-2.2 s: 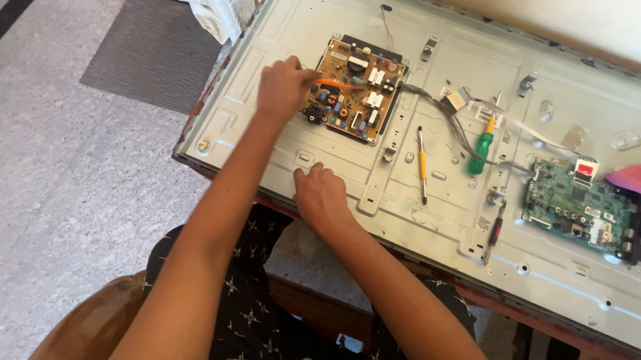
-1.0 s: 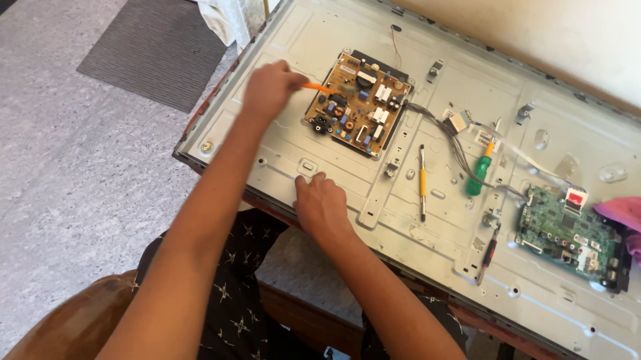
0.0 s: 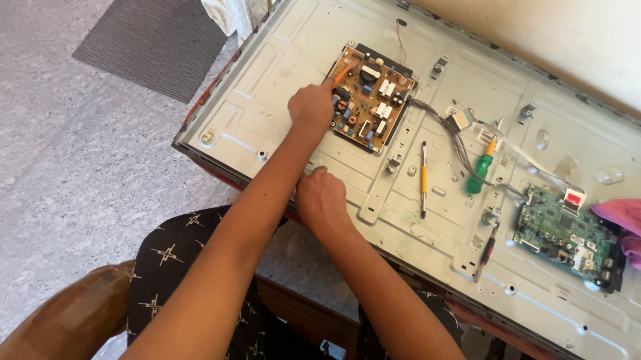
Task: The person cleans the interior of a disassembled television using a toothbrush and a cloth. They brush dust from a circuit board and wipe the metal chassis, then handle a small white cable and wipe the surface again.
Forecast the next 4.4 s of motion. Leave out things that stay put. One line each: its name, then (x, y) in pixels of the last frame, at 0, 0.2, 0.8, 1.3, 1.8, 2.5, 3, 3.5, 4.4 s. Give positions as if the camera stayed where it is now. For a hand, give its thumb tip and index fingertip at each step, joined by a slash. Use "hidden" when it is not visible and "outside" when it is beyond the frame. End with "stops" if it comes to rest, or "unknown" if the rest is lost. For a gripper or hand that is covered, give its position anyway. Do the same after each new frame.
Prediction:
orange toothbrush: (338, 79) (334, 82) (339, 88) (344, 76) (346, 78) (350, 76) (344, 75) (322, 77) (329, 66)
left hand: (324, 92)/(332, 81) (320, 98)/(326, 92) (319, 105)/(329, 91) (327, 91)/(331, 87) (328, 91)/(332, 83) (334, 86)/(341, 78) (334, 83)/(335, 77) (307, 85)/(315, 75) (316, 70)/(321, 64)
right hand: (306, 190)/(307, 177) (300, 195)/(303, 175) (301, 197)/(304, 172) (307, 180)/(306, 169) (310, 194)/(313, 177) (309, 194)/(313, 180) (311, 197)/(314, 179) (316, 178)/(327, 133) (336, 178)/(349, 145)

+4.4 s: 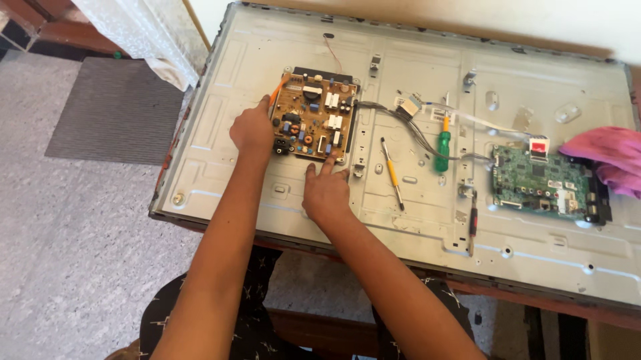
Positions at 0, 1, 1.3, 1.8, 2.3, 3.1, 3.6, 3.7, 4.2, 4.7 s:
orange toothbrush: (274, 97) (273, 115) (268, 124) (286, 103) (285, 114) (305, 111) (304, 111) (305, 113) (306, 123) (329, 119)
left hand: (263, 104)/(267, 97) (256, 133)/(263, 118) (250, 141)/(259, 126) (271, 115)/(278, 104) (271, 125)/(279, 114) (289, 119)/(295, 111) (291, 120)/(295, 116) (297, 120)/(297, 115) (295, 140)/(297, 124) (285, 179)/(277, 154)
right hand: (311, 198)/(315, 164) (313, 186)/(316, 160) (314, 186)/(317, 160) (314, 187)/(316, 161) (312, 187)/(315, 161) (312, 186)/(313, 163) (312, 182)/(314, 162) (311, 180)/(314, 160) (310, 183)/(316, 164) (341, 136)/(338, 133)

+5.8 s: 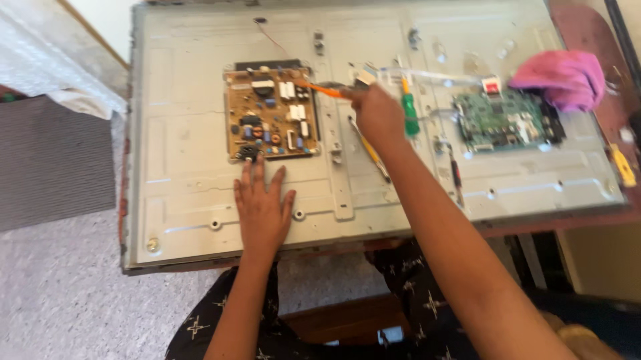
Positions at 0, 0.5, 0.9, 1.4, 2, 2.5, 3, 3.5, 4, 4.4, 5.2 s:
orange toothbrush: (333, 92) (330, 91) (329, 93) (324, 97) (335, 97) (336, 96) (339, 99) (340, 90) (318, 107) (312, 103) (324, 101)
right hand: (359, 107)/(345, 96) (364, 111)/(343, 93) (363, 114)/(343, 96) (348, 112)/(336, 96) (355, 111)/(346, 98) (358, 109)/(348, 96) (360, 111)/(350, 98) (359, 103)/(348, 88) (344, 127)/(331, 109) (335, 129)/(322, 109) (363, 105)/(342, 95)

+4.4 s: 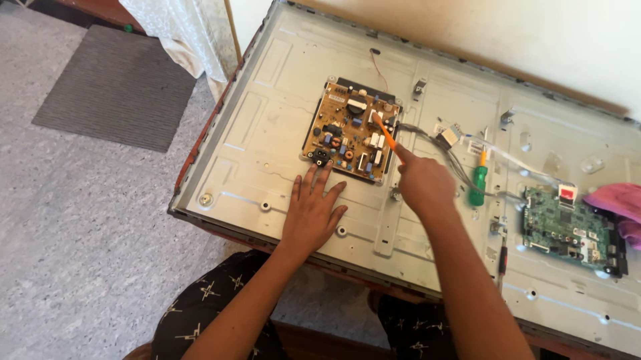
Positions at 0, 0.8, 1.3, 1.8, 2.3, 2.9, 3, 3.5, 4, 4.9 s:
orange toothbrush: (391, 140) (402, 143) (411, 148) (419, 168) (366, 145) (358, 151) (358, 162) (353, 170) (348, 170) (353, 172)
right hand: (402, 171)/(396, 148) (437, 160)/(421, 144) (440, 164)/(425, 150) (447, 192)/(434, 172) (387, 169)/(377, 154) (365, 186)/(367, 168) (364, 196)/(366, 181) (345, 210)/(359, 185) (345, 212)/(351, 198) (357, 209)/(363, 193)

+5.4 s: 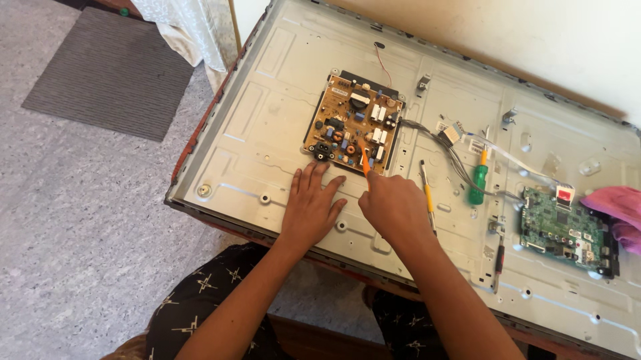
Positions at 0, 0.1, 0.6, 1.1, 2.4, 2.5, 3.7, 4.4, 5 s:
orange toothbrush: (366, 164) (367, 157) (368, 146) (366, 150) (395, 166) (386, 170) (379, 167) (391, 159) (379, 147)
right hand: (370, 193)/(373, 184) (368, 188)/(372, 177) (367, 181)/(372, 165) (363, 184)/(370, 163) (423, 183)/(409, 166) (417, 185)/(403, 168) (409, 185)/(398, 170) (412, 179)/(404, 162) (391, 175)/(386, 156)

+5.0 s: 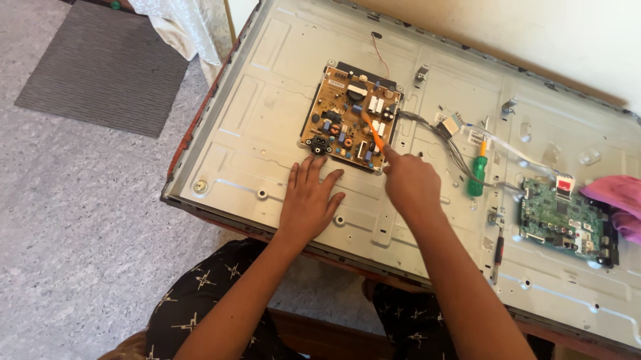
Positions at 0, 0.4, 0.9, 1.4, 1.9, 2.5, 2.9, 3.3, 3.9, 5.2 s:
orange toothbrush: (378, 140) (402, 156) (411, 161) (405, 148) (396, 150) (404, 157) (400, 168) (411, 162) (422, 167) (368, 133)
right hand: (390, 168)/(385, 148) (427, 174)/(417, 158) (437, 185)/(429, 164) (405, 178)/(411, 160) (403, 180)/(401, 164) (425, 183)/(416, 166) (424, 172)/(422, 163) (435, 166)/(433, 158) (445, 173)/(444, 167) (389, 158)/(380, 144)

